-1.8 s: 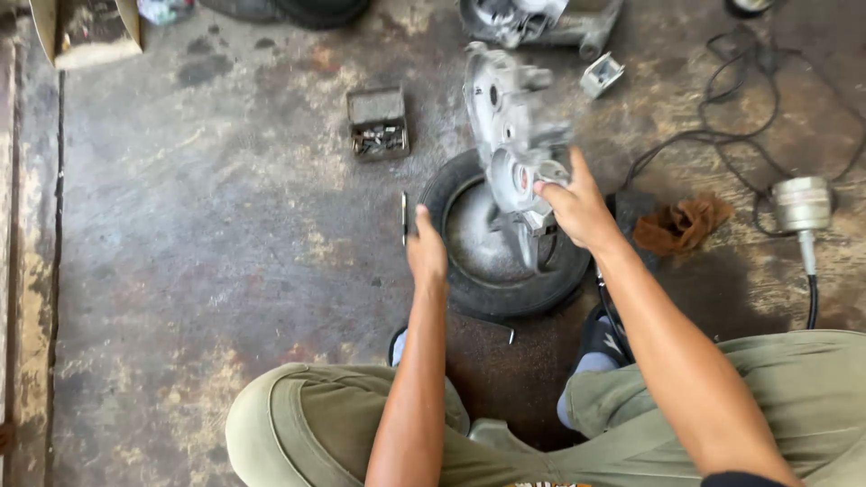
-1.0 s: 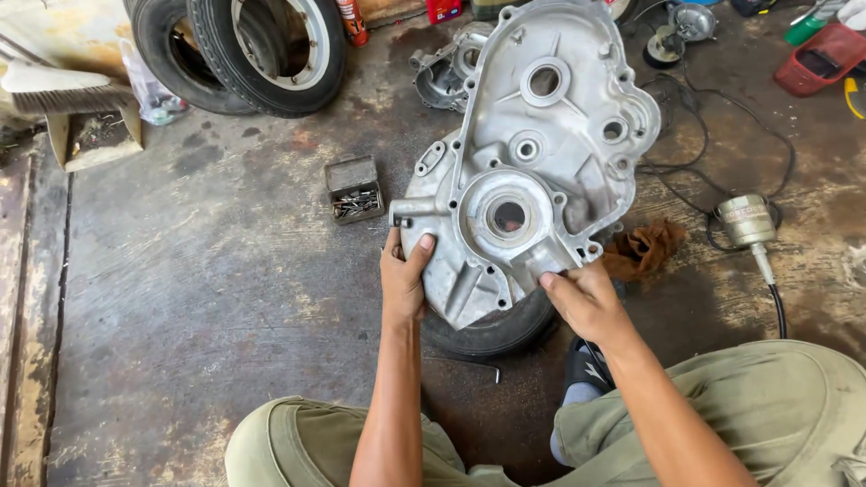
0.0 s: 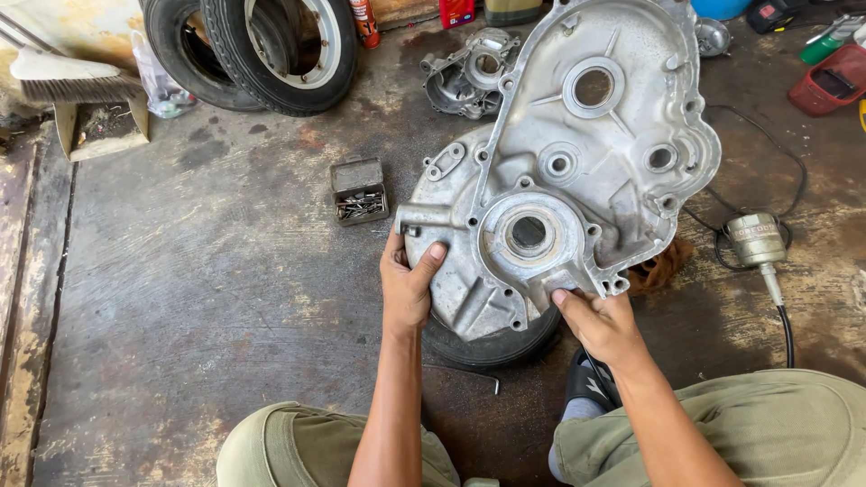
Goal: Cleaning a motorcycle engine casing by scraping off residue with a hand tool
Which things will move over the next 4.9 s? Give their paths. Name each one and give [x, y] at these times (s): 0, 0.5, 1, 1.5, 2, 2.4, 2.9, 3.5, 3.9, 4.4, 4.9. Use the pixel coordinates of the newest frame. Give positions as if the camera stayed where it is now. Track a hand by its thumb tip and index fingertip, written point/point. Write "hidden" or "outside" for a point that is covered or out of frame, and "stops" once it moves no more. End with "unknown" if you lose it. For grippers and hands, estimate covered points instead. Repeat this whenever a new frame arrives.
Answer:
silver aluminium engine casing half: [566, 169] [571, 169] [573, 169] [585, 175] [573, 185] [573, 187] [567, 188] [463, 219] [460, 267] [480, 279] [479, 280]
metal rotary grinder handpiece with thin bit: hidden hidden hidden hidden hidden hidden hidden [561, 299] [561, 299] [566, 305] [516, 225]
left hand: [447, 248]/[421, 210] [446, 247]/[427, 221] [446, 247]/[430, 231] [458, 244]/[439, 214] [499, 282]/[498, 250] [501, 279]/[504, 246] [500, 284]/[502, 259] [451, 264]/[422, 288] [428, 299]/[381, 302] [442, 303]/[398, 289] [440, 297]/[401, 280]
right hand: [563, 305]/[558, 314] [564, 302]/[558, 274] [566, 307]/[564, 262] [559, 303]/[595, 253] [559, 310]/[580, 287] [555, 305]/[584, 292] [551, 308]/[590, 279] [459, 278]/[477, 260] [506, 326]/[512, 319] [579, 345]/[590, 327] [547, 263]/[560, 227]

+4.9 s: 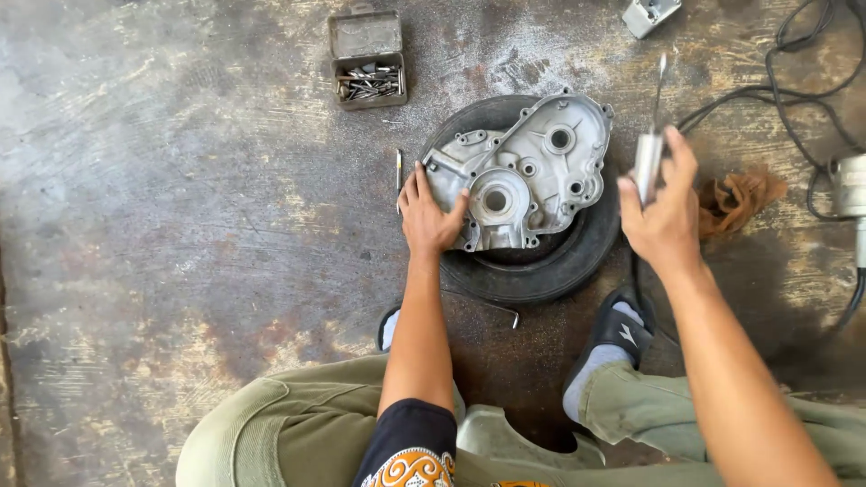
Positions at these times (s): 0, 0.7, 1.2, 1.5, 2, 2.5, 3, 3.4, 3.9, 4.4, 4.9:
metal rotary grinder handpiece with thin bit: [647, 165] [549, 184] [535, 196] [538, 200] [545, 193] [550, 190] [551, 188] [546, 184] [537, 188] [528, 190] [525, 191]
left hand: [468, 195]/[418, 164] [457, 201]/[409, 170] [467, 213]/[435, 158] [465, 210]/[432, 157] [472, 217]/[433, 162] [476, 213]/[452, 180] [471, 206]/[443, 176] [498, 244]/[441, 176] stops
right hand: [627, 176]/[669, 129] [539, 206]/[545, 218] [514, 243]/[513, 239] [507, 249]/[511, 246] [513, 247]/[522, 231] [512, 244]/[514, 234] [506, 248]/[512, 229] [502, 244]/[511, 234] [501, 247]/[505, 236] stops

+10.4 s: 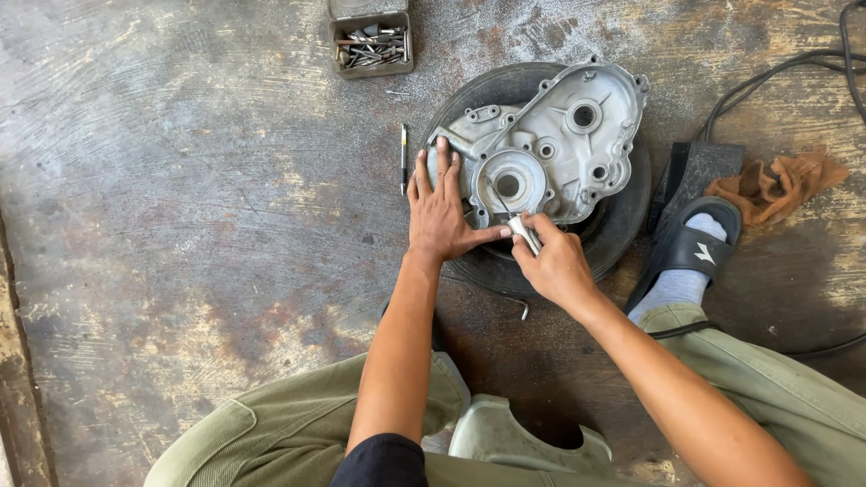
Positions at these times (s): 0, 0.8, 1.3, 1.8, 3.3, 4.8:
metal rotary grinder handpiece with thin bit: [522, 230] [522, 229] [522, 229] [523, 231] [525, 231] [505, 248]
left hand: [512, 234]/[454, 156] [512, 234]/[455, 156] [512, 234]/[455, 157] [513, 235]/[455, 156] [511, 236]/[454, 154] [488, 234]/[446, 160]
right hand: [516, 240]/[521, 226] [515, 239]/[519, 224] [516, 238]/[520, 224] [517, 239]/[521, 226] [519, 241]/[524, 223] [500, 254]/[508, 245]

